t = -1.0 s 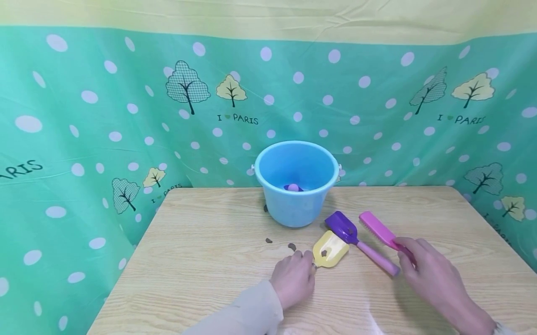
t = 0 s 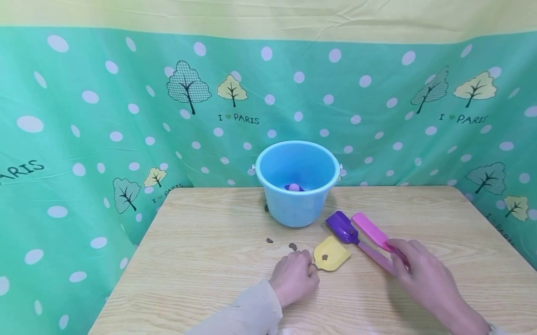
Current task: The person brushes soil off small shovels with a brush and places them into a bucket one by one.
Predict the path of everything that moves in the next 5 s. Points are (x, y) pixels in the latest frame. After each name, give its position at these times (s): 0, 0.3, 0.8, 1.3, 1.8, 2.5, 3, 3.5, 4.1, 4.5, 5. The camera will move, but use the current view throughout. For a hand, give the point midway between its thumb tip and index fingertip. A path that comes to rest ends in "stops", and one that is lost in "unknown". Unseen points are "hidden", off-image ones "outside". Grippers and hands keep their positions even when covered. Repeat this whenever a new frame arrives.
yellow toy shovel: (329, 256) (328, 258) (322, 258) (313, 258) (310, 258) (308, 260) stops
pink brush: (379, 237) (371, 242) (353, 248) (337, 256) (331, 260) (328, 265) (333, 262) (339, 259) (346, 246) (327, 258) (324, 265)
left hand: (308, 275) (306, 276) (301, 276) (297, 274) (294, 274) (293, 274) (289, 276) (286, 279) (283, 282) (287, 278) (289, 278)
right hand: (390, 252) (382, 256) (365, 264) (348, 273) (341, 276) (338, 282) (341, 279) (346, 272) (354, 259) (337, 272) (332, 282)

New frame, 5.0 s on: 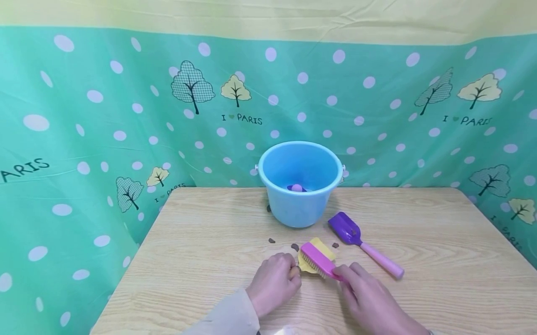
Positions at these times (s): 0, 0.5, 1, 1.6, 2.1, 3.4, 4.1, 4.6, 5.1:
pink brush: (327, 266) (337, 258) (348, 253) (355, 251) (356, 251) (354, 251) (346, 251) (332, 255) (323, 264)
right hand: (335, 283) (345, 274) (356, 267) (363, 263) (367, 265) (363, 264) (356, 267) (343, 273) (332, 281)

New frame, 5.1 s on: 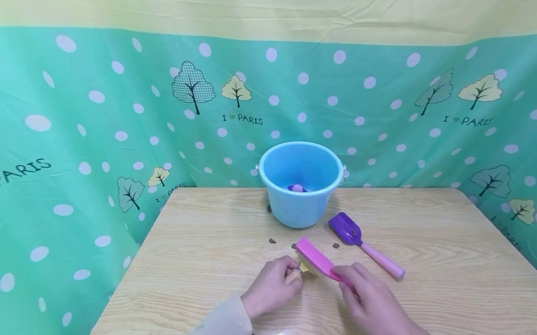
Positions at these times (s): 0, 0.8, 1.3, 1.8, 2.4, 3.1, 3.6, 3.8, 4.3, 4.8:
yellow toy shovel: (305, 266) (312, 264) (315, 263) (312, 265) (309, 267) (316, 262) (318, 257) (319, 257) (313, 257) (306, 252)
pink brush: (324, 264) (337, 260) (346, 254) (330, 256) (326, 264) (341, 256) (349, 252) (352, 252) (358, 253) (362, 253)
left hand: (296, 279) (297, 280) (299, 281) (300, 279) (301, 279) (301, 280) (302, 277) (302, 277) (297, 274) (288, 269)
right hand: (333, 281) (345, 274) (353, 267) (341, 274) (335, 281) (348, 274) (357, 269) (361, 269) (367, 264) (373, 268)

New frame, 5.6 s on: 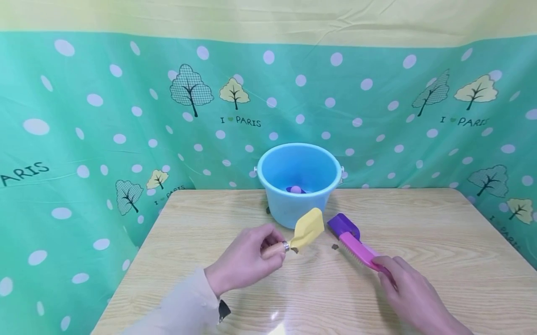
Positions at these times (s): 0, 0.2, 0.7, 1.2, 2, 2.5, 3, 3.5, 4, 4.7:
yellow toy shovel: (305, 231) (303, 222) (298, 189) (297, 171) (297, 173) (298, 183) (299, 189) stops
pink brush: (364, 254) (365, 255) (364, 257) (364, 257) (362, 258) (363, 258) (366, 257) (368, 255) (379, 249) (400, 233)
left hand: (280, 252) (279, 244) (274, 205) (274, 183) (283, 177) (285, 187) (291, 189) (290, 186) (292, 178) (306, 196)
right hand: (375, 272) (374, 272) (373, 273) (373, 274) (372, 272) (373, 272) (375, 273) (378, 272) (388, 264) (414, 250)

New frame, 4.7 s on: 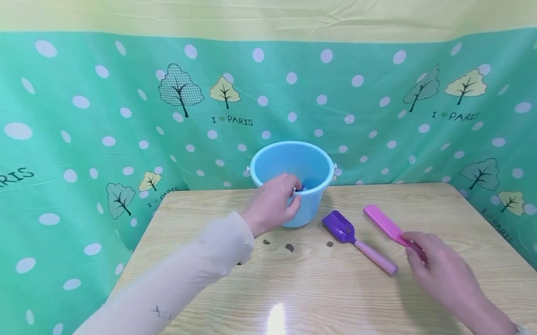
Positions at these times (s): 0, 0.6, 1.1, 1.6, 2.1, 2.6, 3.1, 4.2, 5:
purple shovel with pink handle: (352, 239) (352, 239) (352, 239) (352, 239) (352, 239) (356, 237) (355, 235) (348, 243) (343, 247)
pink brush: (392, 230) (416, 219) (429, 219) (430, 220) (431, 222) (432, 222) (433, 223) (424, 226) (403, 233)
left hand: (298, 196) (315, 229) (334, 245) (351, 252) (367, 255) (368, 257) (356, 258) (334, 263) (328, 268)
right hand: (406, 246) (431, 235) (447, 235) (447, 239) (447, 240) (448, 241) (449, 242) (439, 246) (416, 250)

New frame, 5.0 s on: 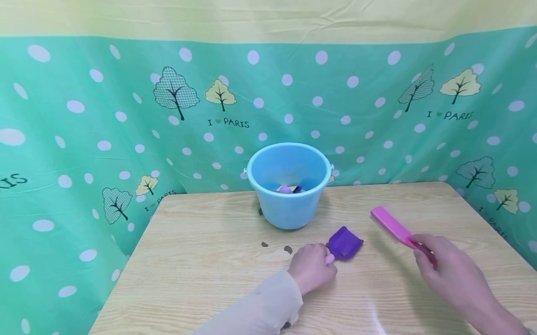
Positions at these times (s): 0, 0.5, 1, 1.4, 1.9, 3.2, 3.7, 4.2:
purple shovel with pink handle: (339, 249) (333, 253) (326, 257) (320, 259) (311, 258) (309, 258) (303, 260) (304, 259)
pink brush: (400, 233) (371, 245) (353, 254) (345, 257) (338, 259) (346, 249) (319, 261) (320, 264)
left hand: (326, 270) (319, 274) (312, 276) (307, 278) (298, 277) (288, 282) stops
right hand: (414, 249) (384, 261) (366, 270) (358, 273) (350, 275) (355, 265) (328, 278) (328, 282)

